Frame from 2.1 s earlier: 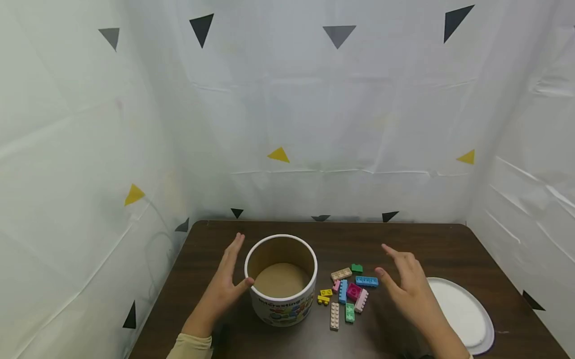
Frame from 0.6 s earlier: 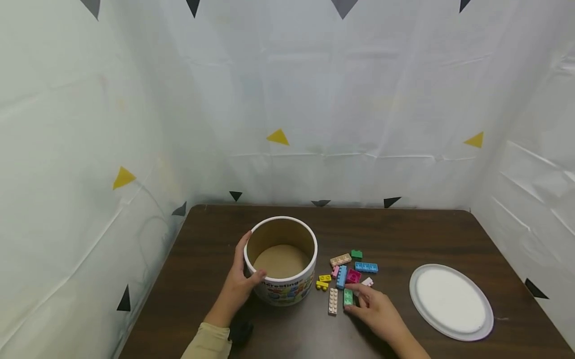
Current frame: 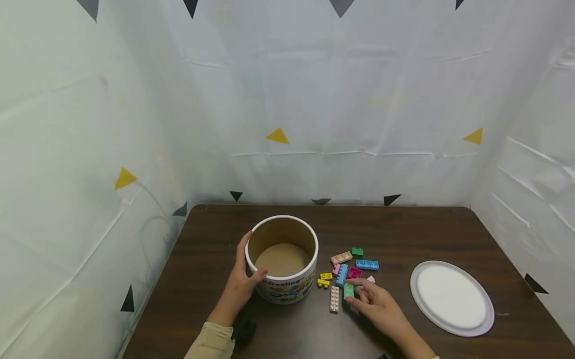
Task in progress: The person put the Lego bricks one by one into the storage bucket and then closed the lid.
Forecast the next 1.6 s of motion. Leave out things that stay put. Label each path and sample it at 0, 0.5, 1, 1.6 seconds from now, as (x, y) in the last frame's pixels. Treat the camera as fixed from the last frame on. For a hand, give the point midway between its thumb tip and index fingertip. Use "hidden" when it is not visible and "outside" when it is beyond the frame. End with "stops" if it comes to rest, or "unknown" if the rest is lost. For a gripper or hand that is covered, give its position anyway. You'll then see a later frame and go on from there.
light green brick: (349, 291) (349, 289) (350, 279) (328, 241)
right hand: (344, 286) (346, 283) (347, 273) (329, 238)

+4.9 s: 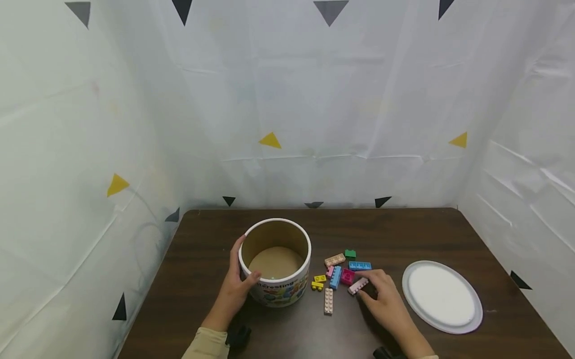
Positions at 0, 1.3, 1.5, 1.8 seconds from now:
long pale pink brick: (358, 285) (353, 285) (352, 285) (348, 263)
right hand: (357, 278) (350, 279) (350, 278) (346, 259)

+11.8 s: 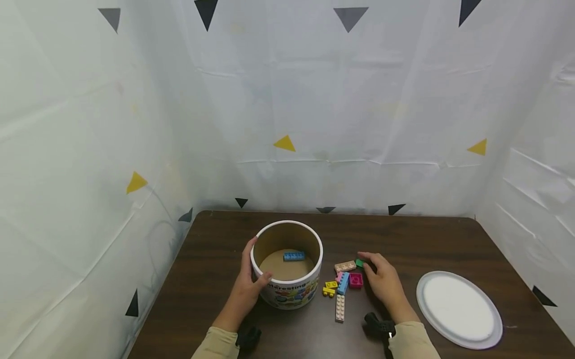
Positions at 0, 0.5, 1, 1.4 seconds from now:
small dark green brick: (359, 263) (361, 264) (361, 263) (372, 249)
right hand: (360, 254) (359, 259) (359, 258) (369, 245)

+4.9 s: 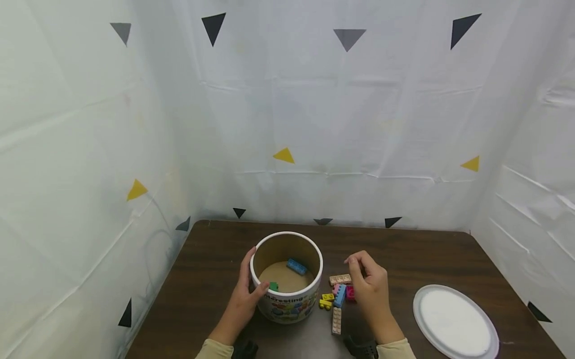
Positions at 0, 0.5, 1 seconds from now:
right hand: (347, 258) (358, 275) (348, 282)

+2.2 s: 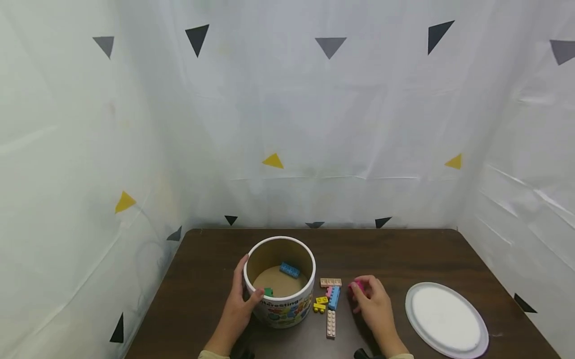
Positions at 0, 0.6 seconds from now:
square magenta brick: (358, 286) (350, 275)
right hand: (351, 278) (350, 260)

